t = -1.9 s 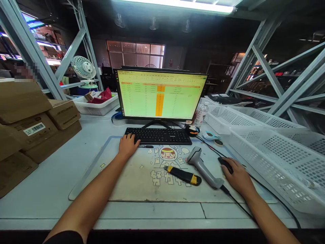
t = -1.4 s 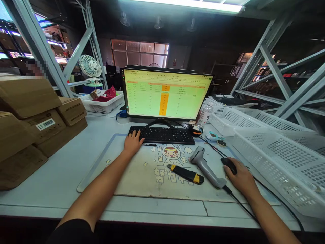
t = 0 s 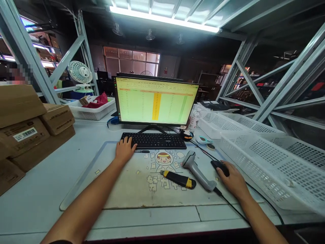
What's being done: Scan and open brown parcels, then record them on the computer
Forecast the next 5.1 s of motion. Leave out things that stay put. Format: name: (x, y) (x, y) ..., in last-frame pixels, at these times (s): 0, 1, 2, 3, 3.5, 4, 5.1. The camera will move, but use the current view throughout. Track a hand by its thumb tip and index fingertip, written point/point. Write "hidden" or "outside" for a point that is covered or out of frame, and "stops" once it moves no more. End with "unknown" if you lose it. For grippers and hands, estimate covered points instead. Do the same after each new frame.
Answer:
right hand: (218, 167)/(218, 162) (216, 169)/(213, 162) stops

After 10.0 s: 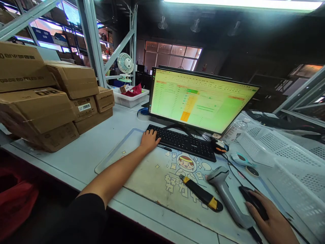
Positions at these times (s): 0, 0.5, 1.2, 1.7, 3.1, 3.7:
right hand: (247, 202)/(247, 191) (247, 202)/(247, 191) (247, 202)/(246, 191) (250, 202)/(249, 191) (252, 201)/(251, 192) (254, 201)/(252, 192)

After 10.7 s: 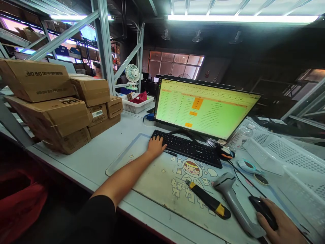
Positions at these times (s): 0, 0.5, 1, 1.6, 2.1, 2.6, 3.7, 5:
left hand: (165, 144)/(162, 139) (165, 144)/(162, 139) (165, 144)/(161, 139) (156, 140)/(158, 135) (155, 139)/(156, 134) (158, 141)/(159, 136) (161, 143)/(162, 141) (161, 143)/(162, 140)

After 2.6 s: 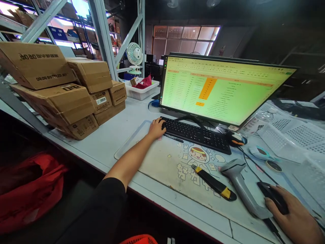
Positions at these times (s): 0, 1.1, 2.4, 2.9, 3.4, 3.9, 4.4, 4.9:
right hand: (265, 196)/(268, 186) (267, 197)/(266, 187) (271, 196)/(271, 187) stops

